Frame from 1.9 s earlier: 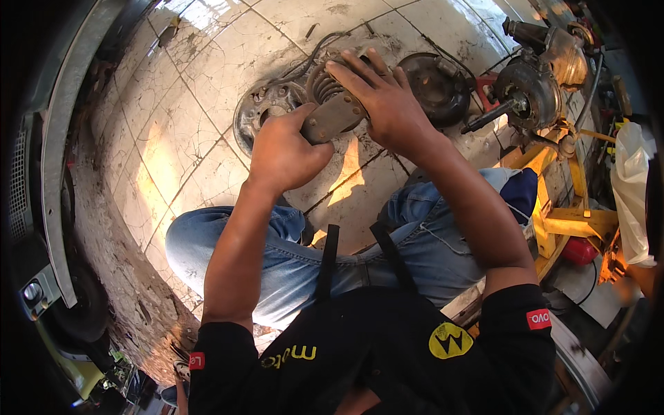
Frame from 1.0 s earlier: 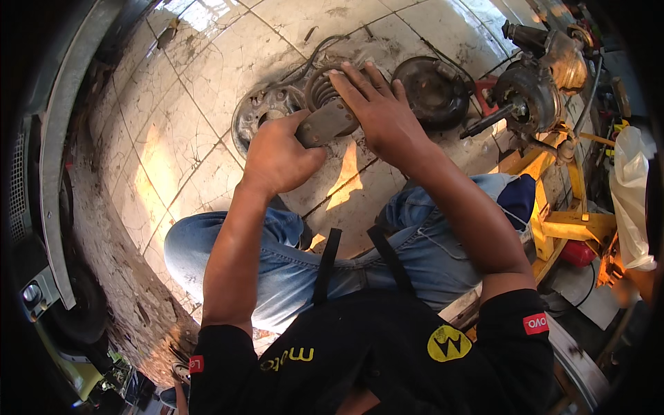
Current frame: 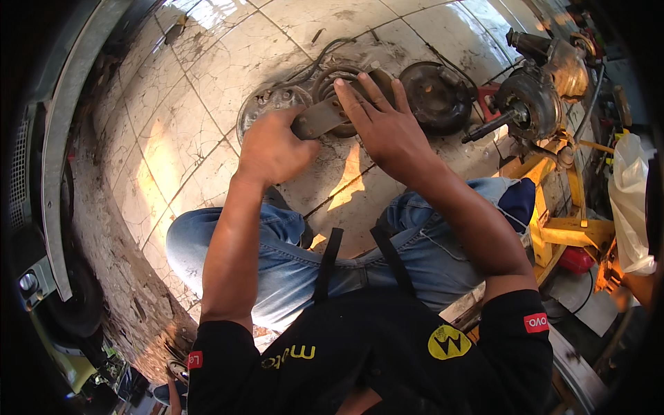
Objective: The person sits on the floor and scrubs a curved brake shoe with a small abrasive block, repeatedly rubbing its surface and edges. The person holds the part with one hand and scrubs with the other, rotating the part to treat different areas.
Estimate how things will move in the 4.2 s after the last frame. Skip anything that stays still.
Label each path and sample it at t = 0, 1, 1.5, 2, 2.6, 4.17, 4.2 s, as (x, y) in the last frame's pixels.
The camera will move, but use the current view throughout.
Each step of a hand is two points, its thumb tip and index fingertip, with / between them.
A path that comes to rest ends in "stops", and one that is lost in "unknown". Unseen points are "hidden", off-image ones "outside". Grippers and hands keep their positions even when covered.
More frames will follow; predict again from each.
small brown abrasive pad: (378, 83) (356, 74) (362, 75) (362, 78) (353, 79) (368, 62) (360, 67)
left hand: (313, 145)/(307, 115) (326, 141)/(309, 110) (320, 142)/(305, 115) (321, 145)/(307, 118) (324, 146)/(311, 117) (317, 143)/(306, 113) (318, 141)/(306, 112)
right hand: (366, 122)/(343, 79) (367, 115)/(345, 67) (362, 112)/(340, 77) (361, 113)/(343, 77) (359, 115)/(340, 79) (348, 110)/(355, 59) (348, 112)/(354, 61)

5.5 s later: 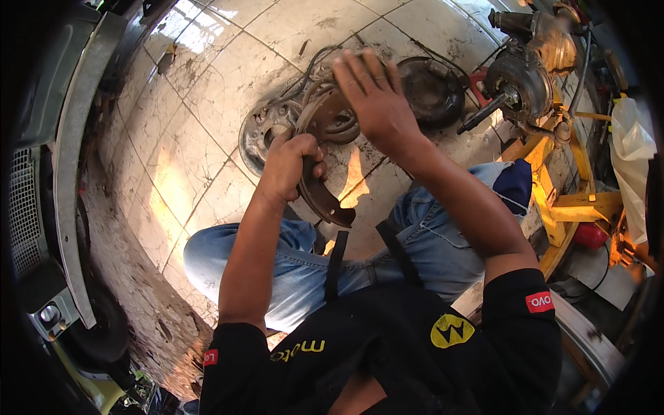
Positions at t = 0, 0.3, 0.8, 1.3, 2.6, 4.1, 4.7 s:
small brown abrasive pad: (366, 66) (364, 64) (365, 79) (358, 72) (348, 70) stops
right hand: (345, 109)/(339, 64) (353, 103)/(340, 65) (362, 99)/(352, 65) (356, 103)/(341, 70) (352, 101)/(337, 65) (353, 99)/(335, 64) (356, 94)/(341, 59)

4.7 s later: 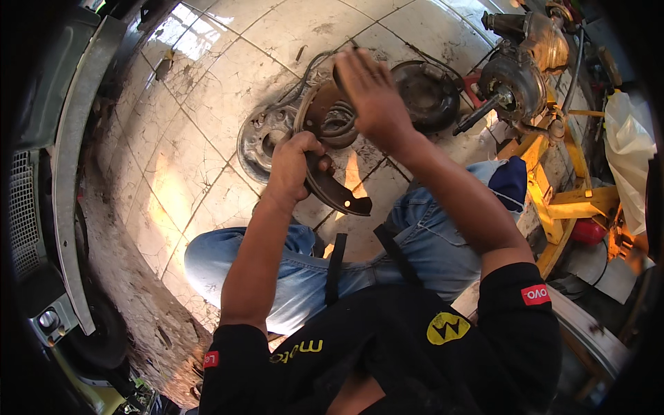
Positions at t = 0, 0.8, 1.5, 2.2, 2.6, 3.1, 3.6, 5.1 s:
small brown abrasive pad: (347, 71) (356, 72) (356, 78) (344, 71) (334, 82) (358, 77) (335, 83) (340, 78)
right hand: (352, 98)/(337, 64) (357, 101)/(342, 63) (363, 93)/(349, 60) (342, 103)/(327, 69) (344, 110)/(325, 78) (358, 92)/(344, 58) (348, 104)/(329, 73) (345, 100)/(327, 63)

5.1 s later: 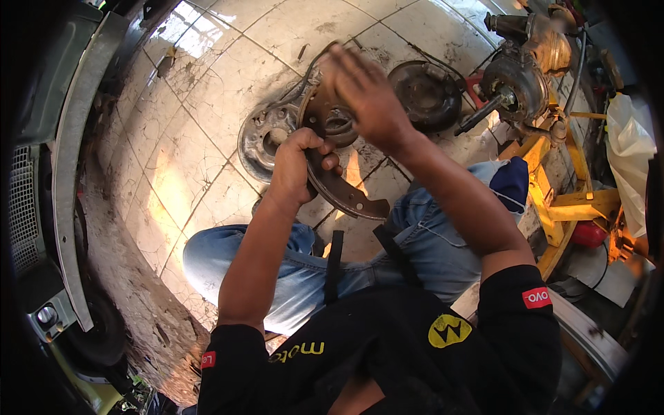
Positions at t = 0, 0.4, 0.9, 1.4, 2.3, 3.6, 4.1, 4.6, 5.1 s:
curved rusty brake shoe: (312, 158) (311, 156) (310, 158) (311, 162) (307, 157) (312, 133) (316, 137) (326, 140) (322, 138)
small brown abrasive pad: (342, 75) (329, 85) (348, 78) (345, 80) (330, 83) (326, 67) (371, 99) (346, 75) (374, 84)
left hand: (318, 139)/(322, 135) (316, 137)/(316, 139) (317, 141)/(323, 138) (318, 145)/(323, 140) (313, 138)/(314, 138) (324, 150)/(322, 128) (309, 154)/(309, 120) (311, 155)/(320, 120) (313, 156)/(315, 116)
right hand: (347, 97)/(330, 59) (345, 104)/(326, 75) (348, 105)/(334, 70) (352, 109)/(330, 81) (348, 103)/(331, 68) (354, 101)/(333, 62) (384, 109)/(361, 91) (372, 99)/(350, 78) (393, 97)/(372, 69)

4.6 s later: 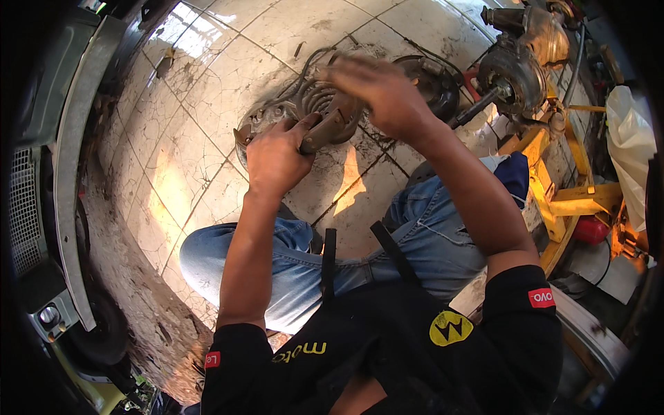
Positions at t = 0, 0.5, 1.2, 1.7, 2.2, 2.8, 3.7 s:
curved rusty brake shoe: (319, 135) (315, 133) (313, 131) (300, 130) (321, 104) (307, 127) (299, 126)
small brown abrasive pad: (337, 71) (366, 79) (348, 81) (337, 96) (382, 51) (330, 87) (335, 87)
left hand: (304, 151)/(312, 116) (306, 152)/(308, 112) (310, 153)/(306, 118) (316, 146)/(316, 126) (315, 120)/(326, 127) (314, 137)/(323, 138) (308, 137)/(313, 135)
right hand: (364, 93)/(341, 73) (386, 91)/(363, 64) (379, 94)/(342, 64) (343, 113)/(328, 90) (377, 56)/(371, 46) (350, 110)/(323, 84) (347, 113)/(321, 90)

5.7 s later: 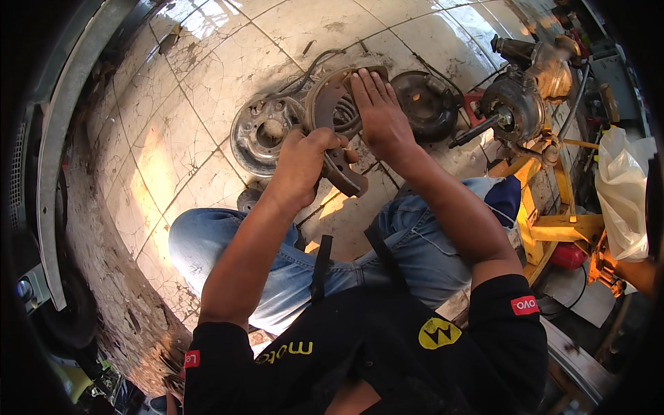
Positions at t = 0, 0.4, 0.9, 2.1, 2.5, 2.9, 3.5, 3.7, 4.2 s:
left hand: (329, 134)/(340, 137) (333, 134)/(339, 137) (331, 137)/(333, 136) (327, 133)/(332, 130) (333, 136)/(335, 133) (342, 139)/(342, 134) (338, 140)/(332, 131) stops
right hand: (365, 110)/(355, 78) (365, 118)/(350, 82) (362, 115)/(348, 83) (377, 99)/(369, 60) (368, 104)/(355, 69) (369, 105)/(359, 72) (368, 105)/(361, 72) (366, 102)/(360, 68) (361, 108)/(357, 69)

